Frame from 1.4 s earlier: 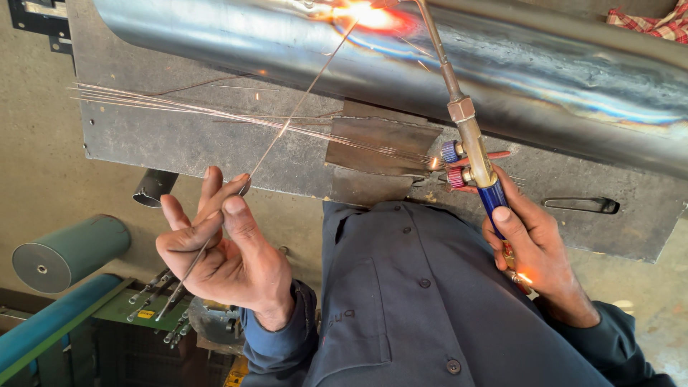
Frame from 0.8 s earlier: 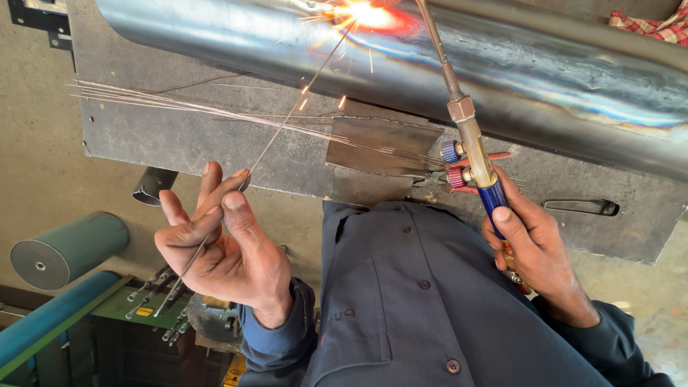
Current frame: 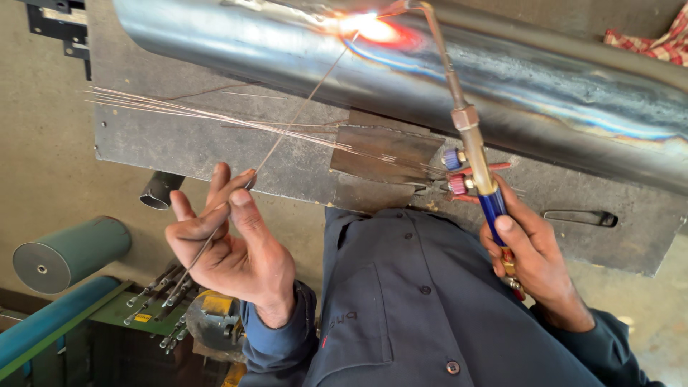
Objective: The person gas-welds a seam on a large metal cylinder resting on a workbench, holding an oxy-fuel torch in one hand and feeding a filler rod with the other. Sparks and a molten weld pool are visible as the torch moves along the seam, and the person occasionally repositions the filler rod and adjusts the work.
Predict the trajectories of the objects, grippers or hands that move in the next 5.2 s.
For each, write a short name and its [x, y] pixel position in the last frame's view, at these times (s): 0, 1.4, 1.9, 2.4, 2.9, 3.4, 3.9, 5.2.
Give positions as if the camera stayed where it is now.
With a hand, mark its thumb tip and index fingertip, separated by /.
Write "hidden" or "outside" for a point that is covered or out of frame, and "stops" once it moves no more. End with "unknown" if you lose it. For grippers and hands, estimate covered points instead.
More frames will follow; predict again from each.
brass welding torch with blue handle: [474, 148] [534, 121] [478, 184] [438, 321] outside [388, 319] [339, 217] [331, 197]
thin metal filler rod: [258, 172] [231, 193] [231, 193] [231, 193] [231, 193] [153, 126] [107, 47] [103, 33]
left hand: [238, 189]/[226, 218] [262, 213]/[226, 161] [234, 219]/[228, 208] [225, 222]/[214, 205] [214, 266]/[208, 228] [118, 152]/[116, 152] [47, 48]/[34, 44] outside
right hand: [499, 219]/[486, 177] [540, 211]/[516, 151] [434, 272]/[447, 227] [372, 364]/[413, 332] outside [329, 367]/[370, 329] [294, 287]/[332, 252] [286, 267]/[327, 240]

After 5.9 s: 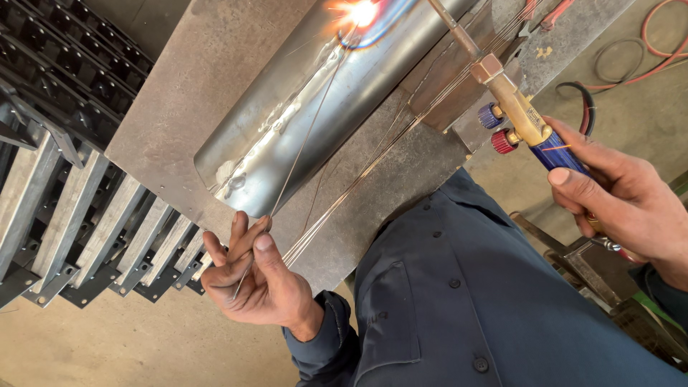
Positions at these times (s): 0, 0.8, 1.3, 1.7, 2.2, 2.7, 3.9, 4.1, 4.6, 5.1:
brass welding torch with blue handle: [507, 97] [503, 101] [501, 103] [498, 105] [497, 106] stops

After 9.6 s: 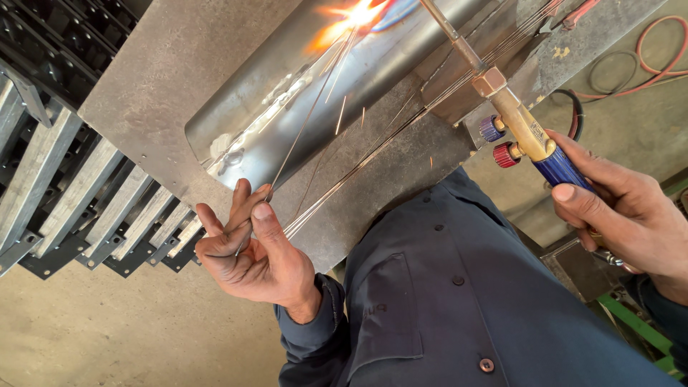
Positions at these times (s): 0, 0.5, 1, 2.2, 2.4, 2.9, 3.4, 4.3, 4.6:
brass welding torch with blue handle: [510, 110] [510, 114] [507, 111] [506, 107] [505, 108] [505, 110] [504, 110] [516, 103] [520, 85]
thin metal filler rod: [294, 146] [292, 148] [292, 146] [287, 147] [288, 144] [287, 148] [285, 145] [281, 157] [282, 155]
left hand: [259, 204]/[242, 232] [256, 204]/[242, 233] [255, 213]/[241, 240] [256, 203]/[241, 231] [256, 202]/[242, 231] [257, 201]/[243, 233] [257, 198]/[242, 227] [264, 201]/[257, 214] [270, 201]/[265, 206]
right hand: [560, 194]/[551, 144] [565, 199]/[554, 148] [558, 195]/[548, 145] [555, 191]/[548, 143] [555, 192]/[548, 143] [556, 193]/[547, 144] [553, 194]/[545, 143] [559, 185]/[541, 142] [552, 175]/[539, 123]

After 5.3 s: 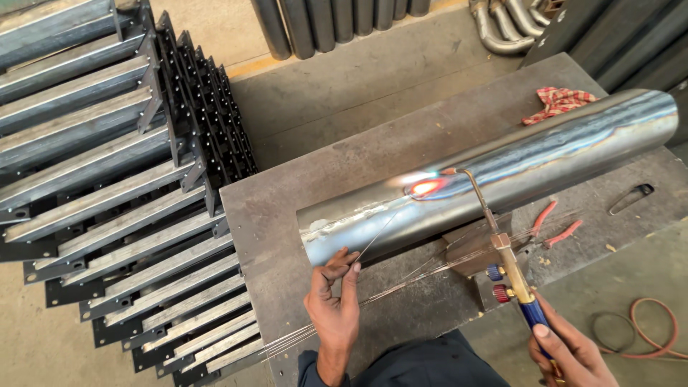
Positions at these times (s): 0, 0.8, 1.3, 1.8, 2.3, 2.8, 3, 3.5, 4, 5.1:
thin metal filler rod: [369, 245] [370, 242] [372, 237] [379, 235] stops
left hand: [353, 267]/[347, 275] [344, 268]/[331, 281] [342, 263]/[328, 277] [348, 261]/[335, 274] [349, 261]/[335, 273] [351, 258]/[337, 270] [349, 259]/[335, 271] [351, 258]/[337, 268] stops

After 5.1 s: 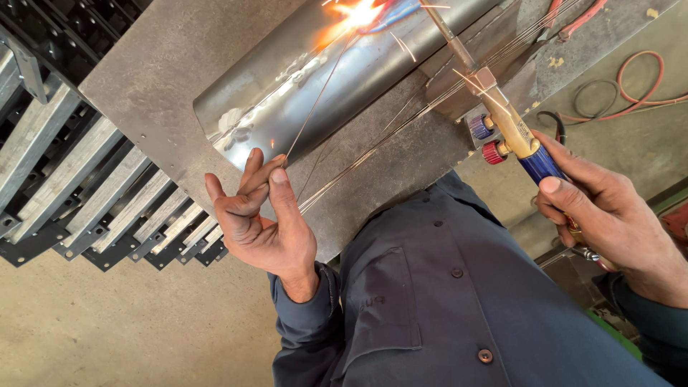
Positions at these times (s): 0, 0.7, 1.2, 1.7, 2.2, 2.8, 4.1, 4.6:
brass welding torch with blue handle: [499, 109] [494, 112] [489, 114] [495, 117] [495, 113] [492, 112] [573, 119] [611, 100]
thin metal filler rod: [305, 121] [302, 124] [304, 121] [301, 123] [304, 118] [306, 112] [303, 118] [292, 115]
left hand: [277, 171]/[263, 195] [278, 171]/[262, 193] [277, 169]/[263, 192] [274, 169]/[262, 191] [277, 167]/[265, 189] [280, 159]/[267, 183] [287, 163]/[269, 182] [339, 180]/[332, 176]
right hand: [543, 185]/[533, 141] [538, 189]/[526, 145] [533, 189]/[522, 145] [541, 191]/[527, 150] [542, 188]/[527, 145] [537, 187]/[523, 144] [588, 202]/[559, 150] [629, 190]/[591, 140]

